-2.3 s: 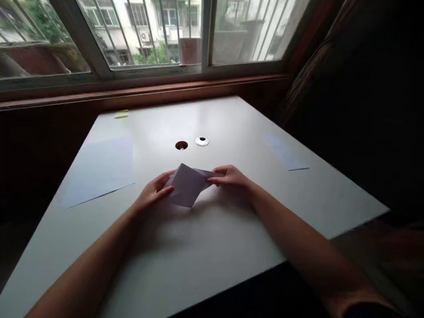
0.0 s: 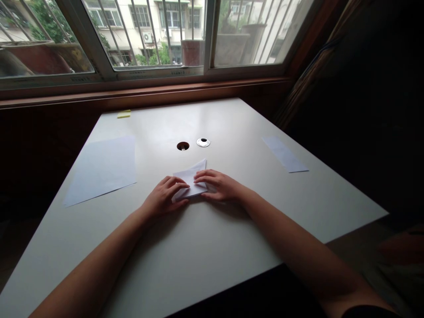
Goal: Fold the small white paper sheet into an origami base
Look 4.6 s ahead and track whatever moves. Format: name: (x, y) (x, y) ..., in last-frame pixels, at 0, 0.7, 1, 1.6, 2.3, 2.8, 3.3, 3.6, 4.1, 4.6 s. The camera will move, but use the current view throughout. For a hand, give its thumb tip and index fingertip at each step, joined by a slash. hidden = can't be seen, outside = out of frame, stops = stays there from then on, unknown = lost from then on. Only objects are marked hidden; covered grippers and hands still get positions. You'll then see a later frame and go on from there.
left hand: (186, 201)/(190, 189) (181, 191)/(185, 189) (176, 181)/(178, 184) (182, 193)/(187, 191) (186, 198)/(184, 198) (188, 209)/(195, 205) (188, 213)/(200, 209) stops
right hand: (204, 196)/(195, 184) (202, 191)/(195, 181) (203, 187)/(197, 175) (202, 186)/(195, 185) (202, 193)/(198, 193) (202, 189)/(203, 188) (203, 191)/(200, 182) (204, 190)/(202, 183) (201, 184)/(202, 178) (200, 184)/(202, 178)

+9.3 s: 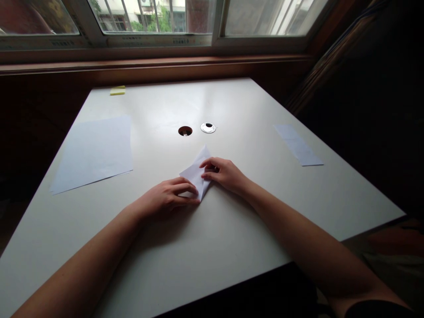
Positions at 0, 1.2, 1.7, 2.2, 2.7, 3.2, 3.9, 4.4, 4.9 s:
small folded white paper: (197, 173) (197, 170) (197, 170) (202, 170) (201, 169) (200, 168) (200, 169) (200, 169) (192, 160)
left hand: (191, 205)/(203, 205) (191, 202)/(207, 199) (189, 202)/(206, 199) (188, 200)/(206, 197) (188, 199)/(205, 194) (194, 201)/(210, 189) (193, 203)/(209, 194) (194, 203)/(210, 194) (190, 194)/(203, 182)
right hand: (204, 176)/(201, 169) (203, 175)/(201, 169) (207, 170)/(203, 163) (212, 171)/(211, 166) (209, 170)/(210, 166) (207, 169)/(209, 167) (208, 165)/(210, 164) (208, 165)/(209, 164) (207, 163)/(205, 163)

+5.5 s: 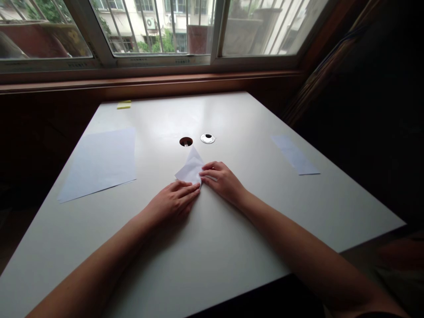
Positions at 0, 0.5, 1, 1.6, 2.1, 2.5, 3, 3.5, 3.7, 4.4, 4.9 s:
small folded white paper: (191, 170) (192, 170) (191, 174) (190, 177) (191, 181) stops
left hand: (190, 204)/(202, 192) (191, 205)/(204, 192) (193, 207)/(206, 198) (190, 205)/(203, 198) (187, 195)/(196, 183) (185, 193)/(193, 182) (184, 193)/(195, 182) (184, 193)/(193, 181) (184, 193)/(193, 181) (183, 193)/(193, 182) (183, 194)/(195, 184)
right hand: (203, 179)/(199, 176) (203, 180)/(199, 175) (204, 184)/(198, 180) (204, 184)/(196, 181) (203, 190)/(194, 186) (203, 192)/(193, 185) (202, 192)/(193, 186) (205, 186)/(197, 181) stops

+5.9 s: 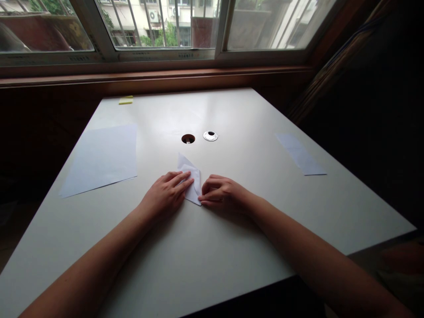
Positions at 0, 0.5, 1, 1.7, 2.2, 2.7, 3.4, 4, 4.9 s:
right hand: (204, 204)/(202, 204) (207, 211)/(202, 210) (205, 202)/(199, 200) (206, 204)/(198, 201) (207, 207)/(199, 206) (205, 196)/(198, 190) (207, 206)/(200, 204) (209, 200)/(202, 198) (208, 204)/(203, 203)

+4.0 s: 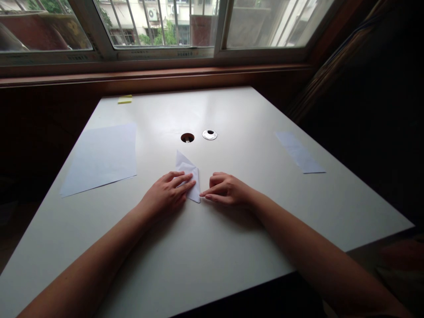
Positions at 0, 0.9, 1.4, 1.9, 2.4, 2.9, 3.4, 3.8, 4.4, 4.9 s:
small folded white paper: (189, 178) (189, 177) (189, 177) (188, 177) (189, 177) (188, 176) (188, 177) (189, 178) (183, 188) (181, 190)
left hand: (184, 194)/(195, 183) (184, 194)/(195, 181) (184, 194)/(195, 182) (185, 194)/(196, 182) (184, 194)/(196, 182) (185, 193)/(196, 182) (184, 193)/(195, 182) (184, 190)/(193, 179) (183, 183)/(183, 180) (183, 186)/(181, 182)
right hand: (208, 198)/(201, 197) (207, 203)/(202, 202) (207, 199)/(202, 199) (205, 195)/(199, 193) (204, 182)/(197, 178) (203, 177)/(198, 168) (205, 181)/(198, 176) (204, 184)/(197, 179) (200, 196)/(190, 193) (199, 197)/(190, 194)

